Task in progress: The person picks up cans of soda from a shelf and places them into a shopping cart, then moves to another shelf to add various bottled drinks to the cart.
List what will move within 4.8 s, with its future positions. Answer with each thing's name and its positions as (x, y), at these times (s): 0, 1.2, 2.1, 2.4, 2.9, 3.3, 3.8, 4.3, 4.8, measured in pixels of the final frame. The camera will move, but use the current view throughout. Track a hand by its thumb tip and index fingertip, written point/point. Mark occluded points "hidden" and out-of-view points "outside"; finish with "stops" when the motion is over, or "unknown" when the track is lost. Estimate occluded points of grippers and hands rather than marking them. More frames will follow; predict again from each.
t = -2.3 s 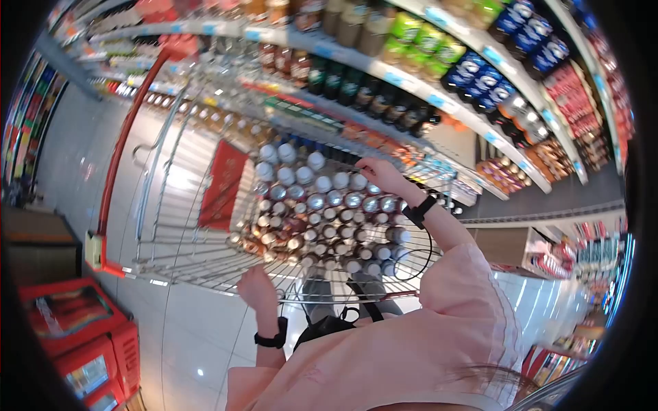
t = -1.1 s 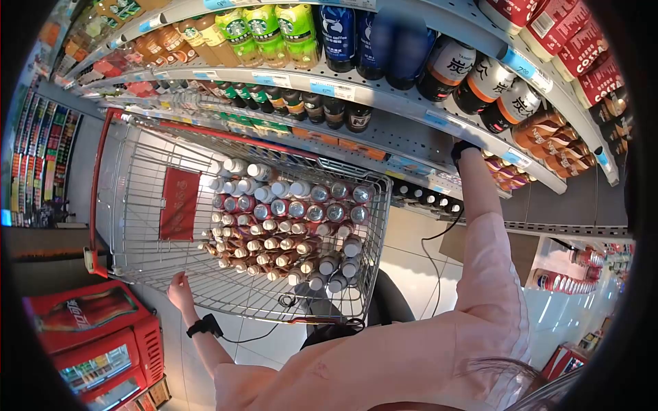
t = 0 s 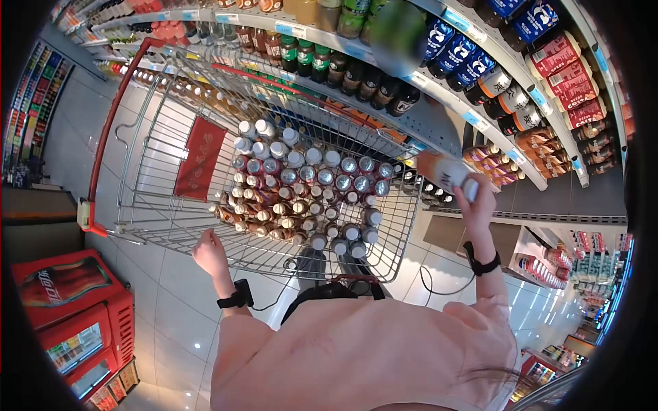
wire shopping cart with red handle: (272, 180) (222, 184) (264, 187) (276, 192) (294, 193) (302, 197) (293, 195) (285, 184) (280, 188)
white-capped milk coffee bottle: (444, 173) (298, 143) stops
left hand: (212, 235)/(212, 232) (212, 233)/(210, 227) (219, 237)/(219, 233) (218, 236)/(219, 233) (271, 246)/(268, 240) (318, 256)/(311, 254) (317, 258)/(309, 258) (314, 245)/(311, 258) (312, 249)/(313, 259)
right hand: (455, 187)/(472, 175) (306, 147)/(301, 135) (392, 221)/(397, 203) (395, 278)/(403, 263) (439, 276)/(444, 265) (440, 278)/(442, 266) (450, 235)/(456, 214) (443, 113)/(449, 104) (445, 116)/(450, 113)

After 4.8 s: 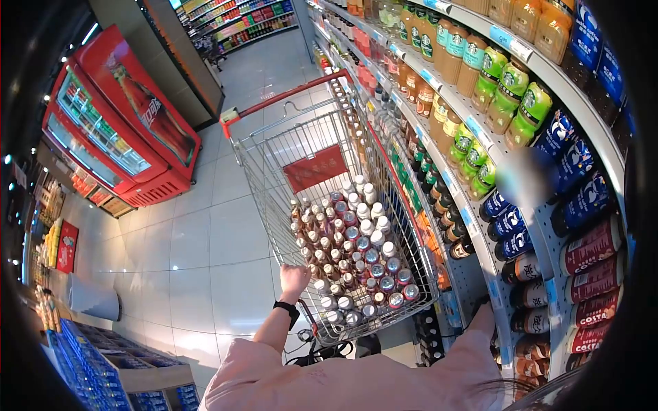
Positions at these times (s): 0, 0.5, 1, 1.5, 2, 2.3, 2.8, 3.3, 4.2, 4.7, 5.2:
wire shopping cart with red handle: (334, 221) (338, 232) (329, 234) (315, 231) (322, 226) (334, 226) (349, 230) (348, 230) (325, 226) (301, 219) (305, 208)
white-capped milk coffee bottle: hidden (480, 300) (410, 306) (360, 292) stops
white-capped milk coffee bottle: hidden hidden hidden hidden hidden hidden hidden hidden (426, 300) (300, 193) (320, 200)
right hand: (493, 292)/(500, 293) (496, 313)/(499, 314) (415, 305)/(428, 301) (356, 293)/(361, 284) (351, 290)/(363, 283) (419, 276)/(418, 270) (486, 270)/(497, 267) (492, 256)/(501, 257) (425, 313)/(441, 309) (304, 197)/(308, 187) (315, 201)/(318, 193)

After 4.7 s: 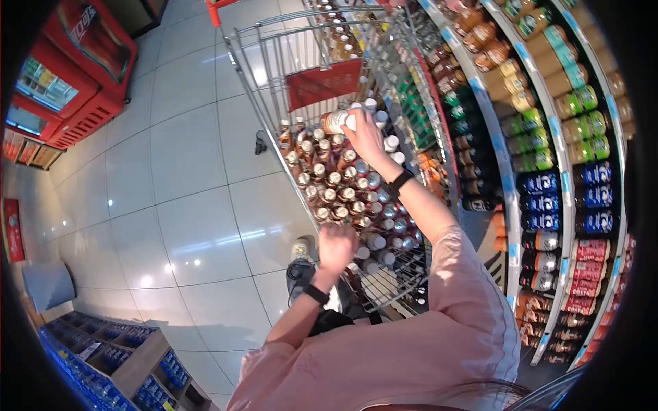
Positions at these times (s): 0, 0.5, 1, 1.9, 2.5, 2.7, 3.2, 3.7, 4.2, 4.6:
wire shopping cart with red handle: (339, 159) (330, 139) (334, 144) (403, 207) (396, 208) (383, 198) (389, 191) (380, 182) stops
white-capped milk coffee bottle: (340, 122) (321, 123) stops
white-capped milk coffee bottle: hidden hidden hidden (501, 239) (505, 243) (500, 224) (475, 258) (436, 230) (429, 236) (421, 243)
left hand: (354, 236)/(350, 238) (355, 234)/(352, 231) (357, 233)/(354, 229) (373, 228)/(362, 228) (358, 227)/(350, 229) (325, 226)/(326, 221) (354, 229)/(352, 228) stops
right hand: (344, 128)/(352, 114) (314, 124)/(318, 113) (321, 123)/(331, 109) (494, 237)/(506, 238) (517, 216)/(524, 212) (505, 222)/(515, 222) (470, 270)/(480, 267) (440, 238)/(449, 232) (421, 252)/(424, 242) (421, 249)/(429, 243)

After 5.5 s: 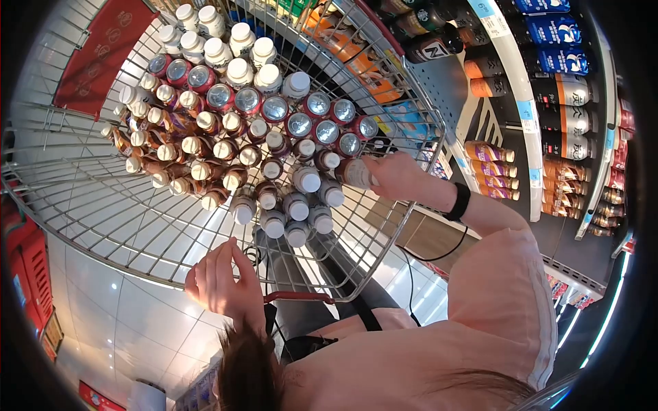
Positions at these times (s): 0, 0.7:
white-capped milk coffee bottle: (359, 173) (381, 128)
right hand: (378, 187)/(369, 160) (415, 135)/(403, 117)

